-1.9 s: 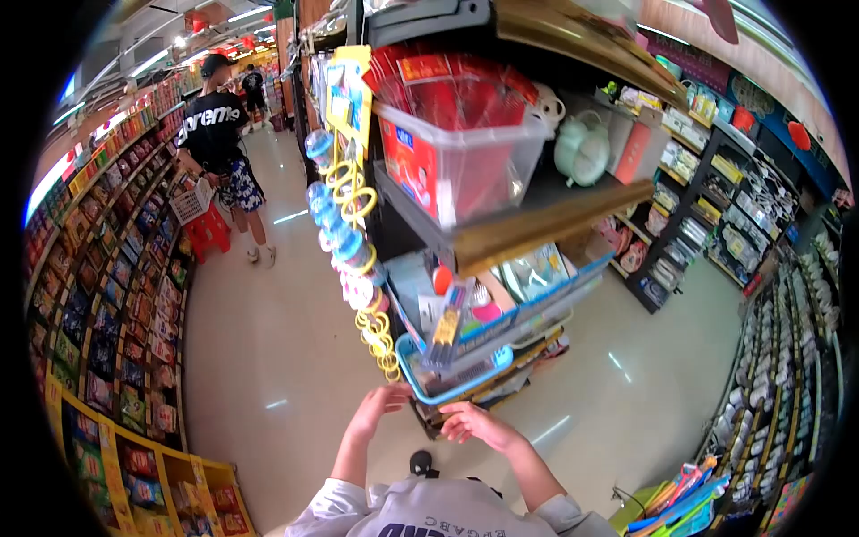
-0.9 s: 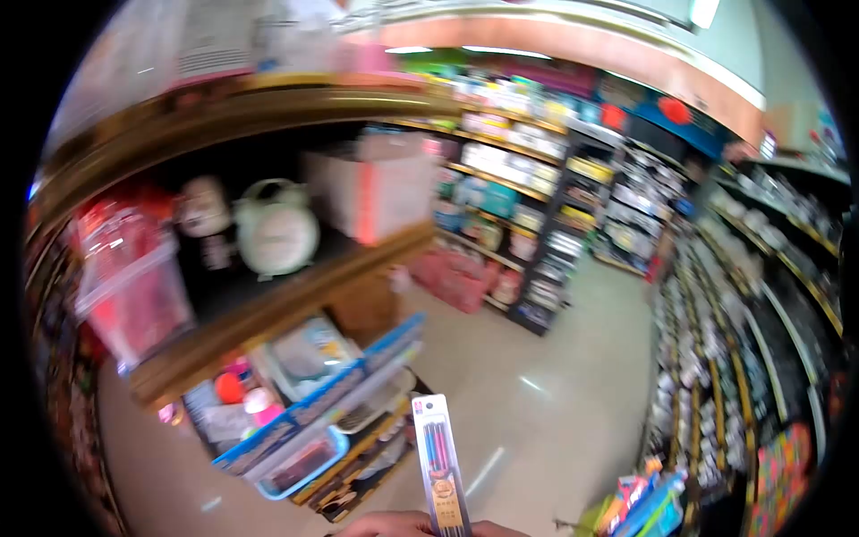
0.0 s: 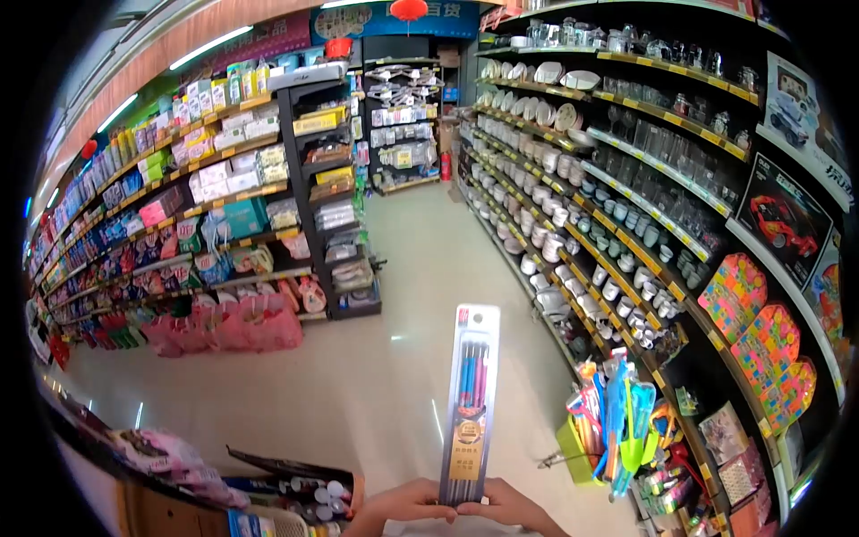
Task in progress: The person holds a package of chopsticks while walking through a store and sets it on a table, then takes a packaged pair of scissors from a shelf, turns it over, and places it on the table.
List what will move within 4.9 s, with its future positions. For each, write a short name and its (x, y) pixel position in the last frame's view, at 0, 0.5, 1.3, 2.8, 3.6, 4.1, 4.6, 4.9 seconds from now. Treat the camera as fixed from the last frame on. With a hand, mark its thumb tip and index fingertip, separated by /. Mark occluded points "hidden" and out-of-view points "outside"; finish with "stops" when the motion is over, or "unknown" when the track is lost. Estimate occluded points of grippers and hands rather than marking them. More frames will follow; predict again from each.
package of metal chopsticks with blue and pink ends: (470, 409) (424, 357) (498, 218) (432, 145) (435, 134) (410, 129) (403, 125) (412, 124)
left hand: (452, 515)/(452, 516) (435, 424)/(441, 416) (510, 268)/(512, 267) (455, 166)/(453, 166) (442, 151)/(442, 152) (420, 142)/(420, 142) (416, 133)/(415, 134) (420, 132)/(419, 134)
right hand: (460, 510)/(453, 504) (439, 406)/(442, 415) (506, 256)/(503, 256) (454, 159)/(452, 163) (445, 143)/(442, 145) (420, 133)/(413, 138) (412, 129)/(405, 132) (420, 128)/(413, 132)

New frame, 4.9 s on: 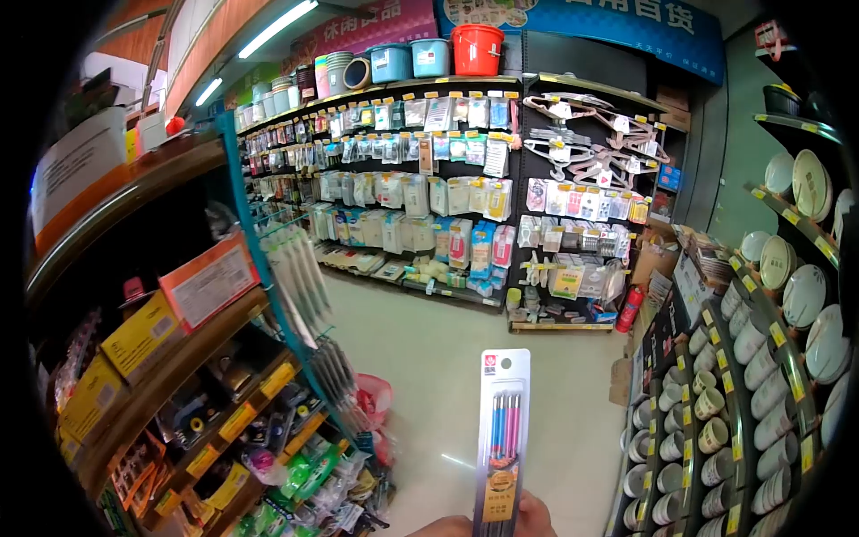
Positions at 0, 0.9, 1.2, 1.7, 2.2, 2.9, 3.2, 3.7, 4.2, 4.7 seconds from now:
package of metal chopsticks with blue and pink ends: (502, 450) (453, 277) (418, 269) (407, 230) (404, 217) (345, 204) (326, 204) (321, 187) (324, 187) (294, 185)
left hand: outside (446, 333)/(448, 333) (427, 303)/(427, 304) (432, 249)/(432, 250) (423, 230)/(424, 234) (357, 215)/(359, 217) (343, 211)/(344, 213) (337, 194)/(338, 196) (331, 189)/(332, 192) (300, 191)/(302, 192)
right hand: (518, 500)/(489, 482) (466, 302)/(447, 301) (437, 288)/(419, 295) (427, 237)/(411, 248) (420, 221)/(407, 229) (357, 207)/(349, 210) (338, 204)/(330, 208) (332, 186)/(325, 191) (332, 191)/(326, 194) (301, 186)/(296, 188)

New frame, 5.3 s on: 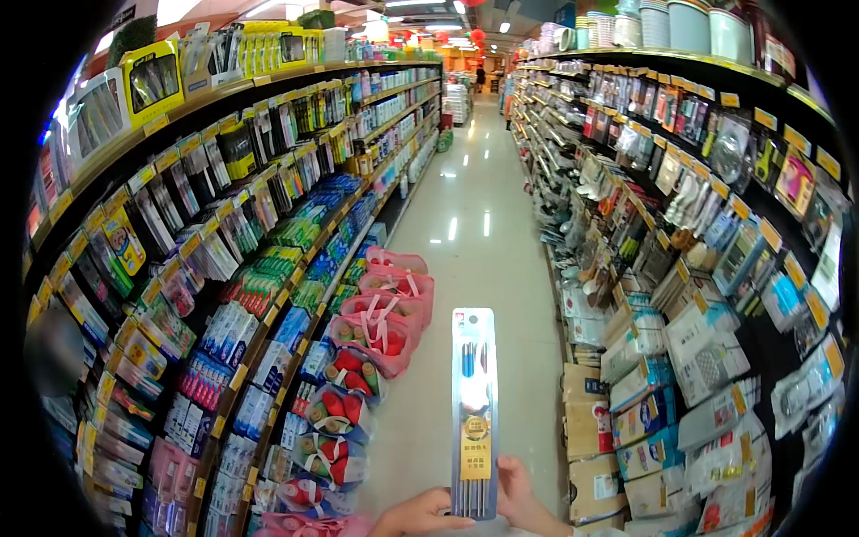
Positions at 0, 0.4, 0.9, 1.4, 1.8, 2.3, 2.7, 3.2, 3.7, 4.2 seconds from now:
package of metal chopsticks with blue and pink ends: (475, 415) (523, 302) (550, 256) (536, 197) (528, 184) (553, 161) (562, 168) (561, 151) (561, 149) (588, 143)
left hand: (467, 527)/(475, 516) (532, 401)/(536, 394) (557, 307)/(560, 309) (522, 227)/(527, 230) (514, 205)/(518, 209) (539, 166)/(540, 168) (553, 172)/(555, 174) (551, 152)/(554, 153) (551, 150)/(554, 152) (577, 144)/(580, 145)
right hand: (501, 461)/(470, 445) (552, 336)/(521, 329) (566, 280)/(541, 283) (544, 211)/(530, 209) (533, 194)/(525, 193) (555, 173)/(555, 170) (567, 170)/(561, 172) (563, 157)/(557, 158) (561, 151)/(557, 152) (586, 147)/(583, 147)

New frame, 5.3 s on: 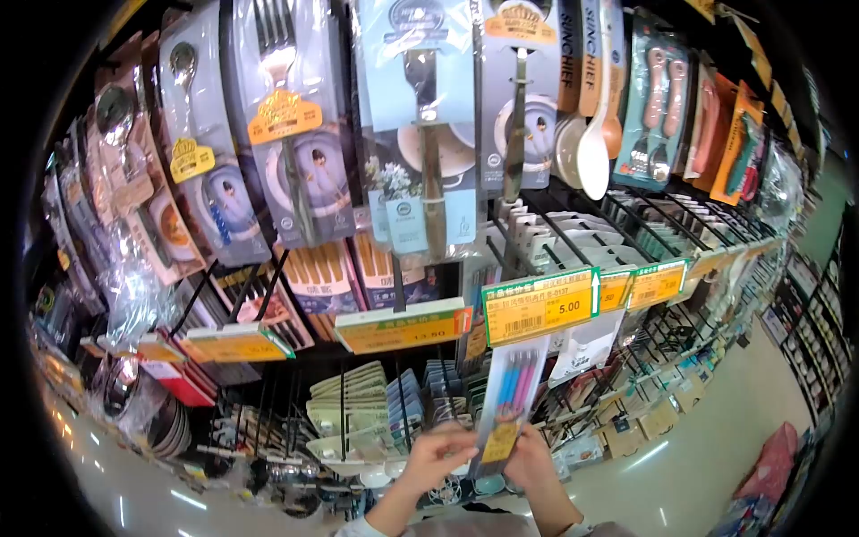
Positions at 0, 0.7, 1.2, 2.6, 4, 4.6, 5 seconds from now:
package of metal chopsticks with blue and pink ends: (509, 407) (626, 476) (748, 506) (792, 402) (820, 353) (807, 316) (812, 306)
left hand: (472, 453)/(478, 437) (579, 503)/(592, 490) (727, 517)/(733, 510) (781, 404)/(782, 404) (816, 350)/(816, 353) (804, 317)/(804, 317) (811, 307)/(811, 307)
right hand: (519, 438)/(502, 417) (613, 522)/(594, 491) (738, 534)/(730, 514) (791, 416)/(783, 410) (819, 363)/(814, 358) (810, 323)/(803, 322) (815, 315)/(808, 314)

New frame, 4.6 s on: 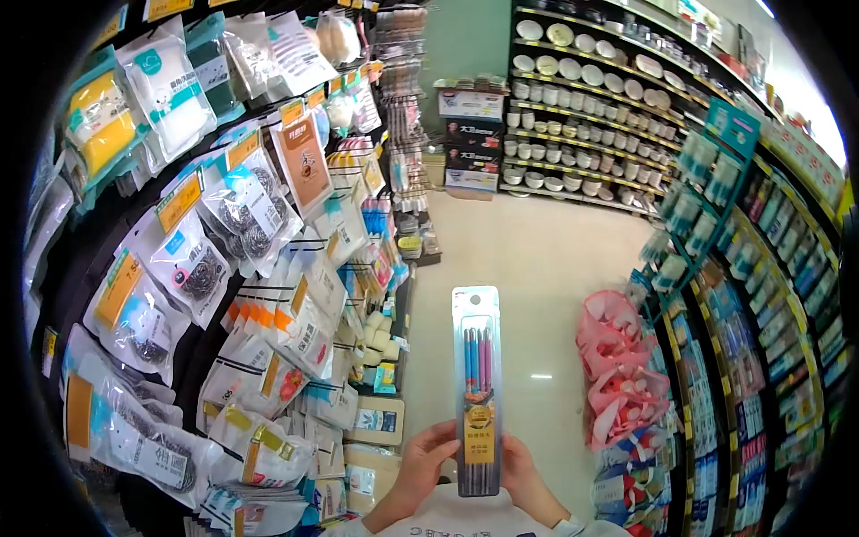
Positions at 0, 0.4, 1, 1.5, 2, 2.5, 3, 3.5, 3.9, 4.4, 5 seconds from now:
package of metal chopsticks with blue and pink ends: (478, 393) (494, 283) (537, 227) (512, 167) (484, 154) (499, 125) (511, 120) (497, 104) (476, 102) (472, 92) (457, 90)
left hand: (454, 444)/(460, 423) (488, 311)/(488, 296) (531, 237)/(532, 232) (501, 169)/(503, 166) (477, 154)/(478, 152) (496, 123)/(496, 122) (506, 117)/(507, 116) (490, 100)/(492, 99) (474, 99)/(474, 99) (472, 90)/(471, 90) (458, 87)/(457, 87)
right hand: (504, 435)/(468, 422) (526, 304)/(491, 308) (559, 231)/(548, 228) (521, 163)/(515, 161) (493, 149)/(487, 150) (509, 120)/(504, 119) (517, 116)/(512, 116) (500, 97)/(496, 98) (482, 94)/(476, 96) (480, 85)/(474, 87) (468, 91)/(465, 93)

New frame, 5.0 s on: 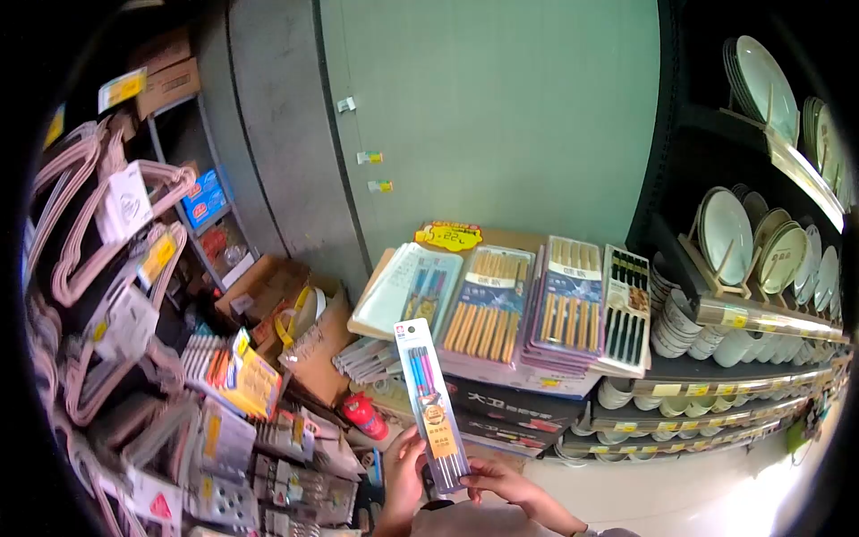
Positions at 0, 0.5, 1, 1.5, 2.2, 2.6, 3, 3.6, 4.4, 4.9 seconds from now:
package of metal chopsticks with blue and pink ends: (432, 407) (437, 324) (441, 311) (441, 311) hidden hidden hidden hidden hidden hidden
left hand: (421, 442)/(421, 423) (403, 357)/(399, 337) (412, 359)/(404, 345) (397, 482)/(383, 473) unknown
right hand: (464, 481)/(453, 475) (429, 373)/(420, 373) (442, 368)/(450, 387) (441, 403)/(446, 417) outside unknown

